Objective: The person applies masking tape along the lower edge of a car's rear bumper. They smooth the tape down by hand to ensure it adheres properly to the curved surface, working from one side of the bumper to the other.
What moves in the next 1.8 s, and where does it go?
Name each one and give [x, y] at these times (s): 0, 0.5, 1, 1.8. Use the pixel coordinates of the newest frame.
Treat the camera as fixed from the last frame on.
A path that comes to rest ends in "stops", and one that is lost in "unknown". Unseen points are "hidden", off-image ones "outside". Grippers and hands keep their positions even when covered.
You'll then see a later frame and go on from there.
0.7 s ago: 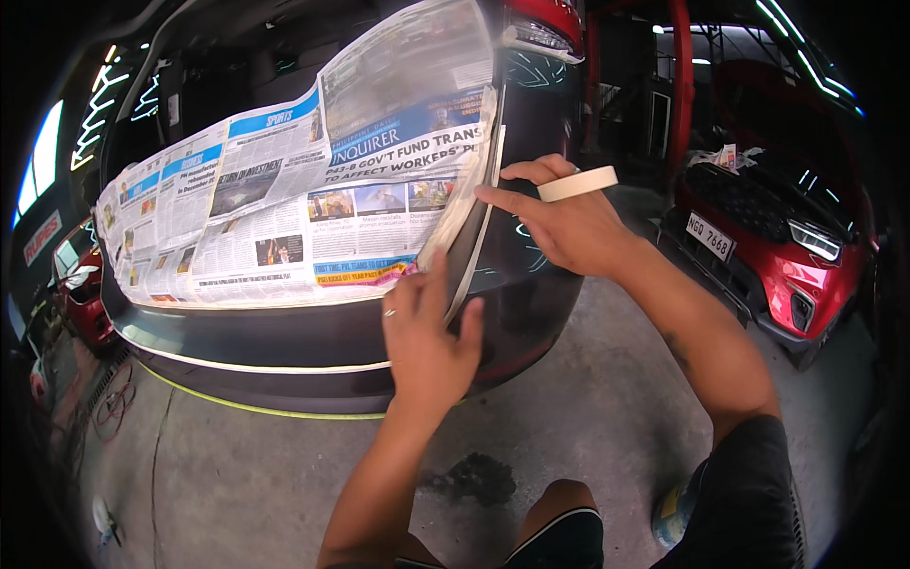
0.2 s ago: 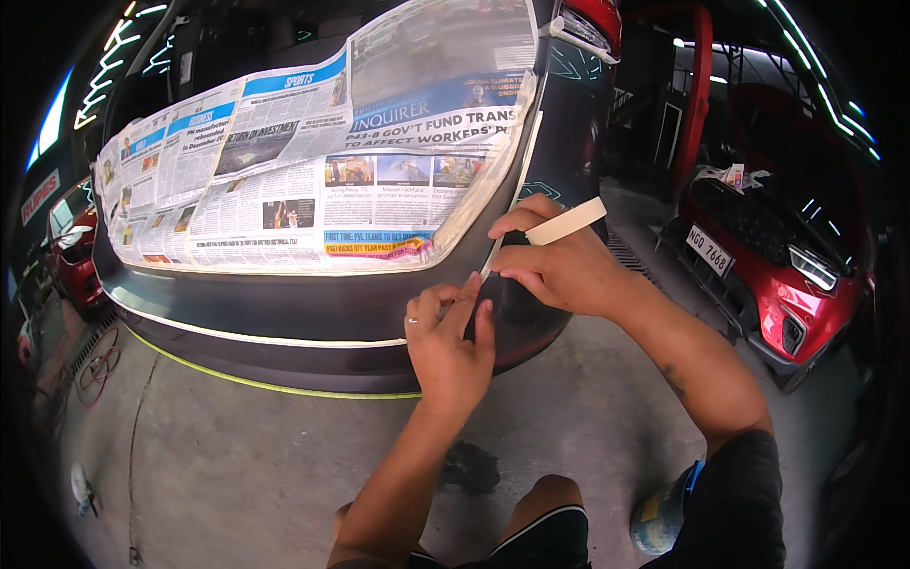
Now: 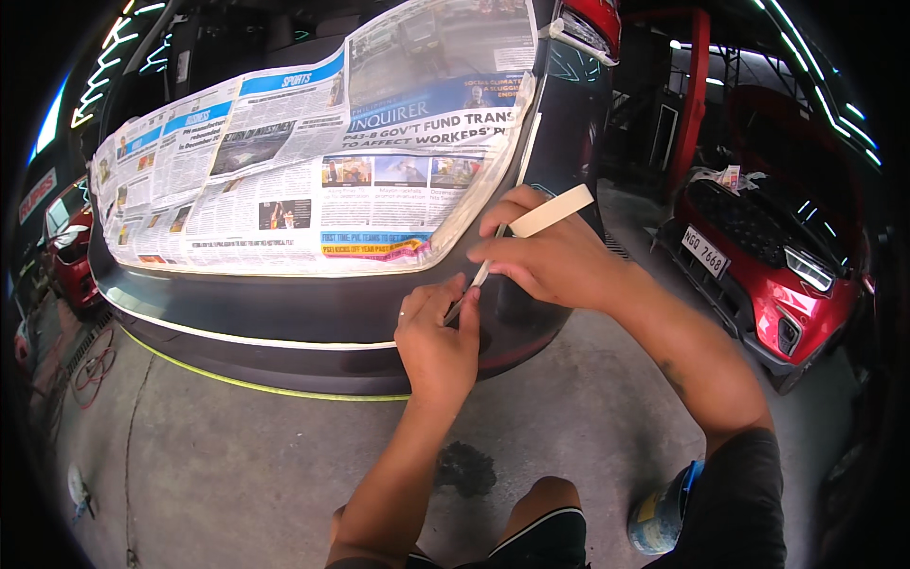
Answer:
roll of cream masking tape: [552, 212] [545, 225] [537, 222] [551, 236]

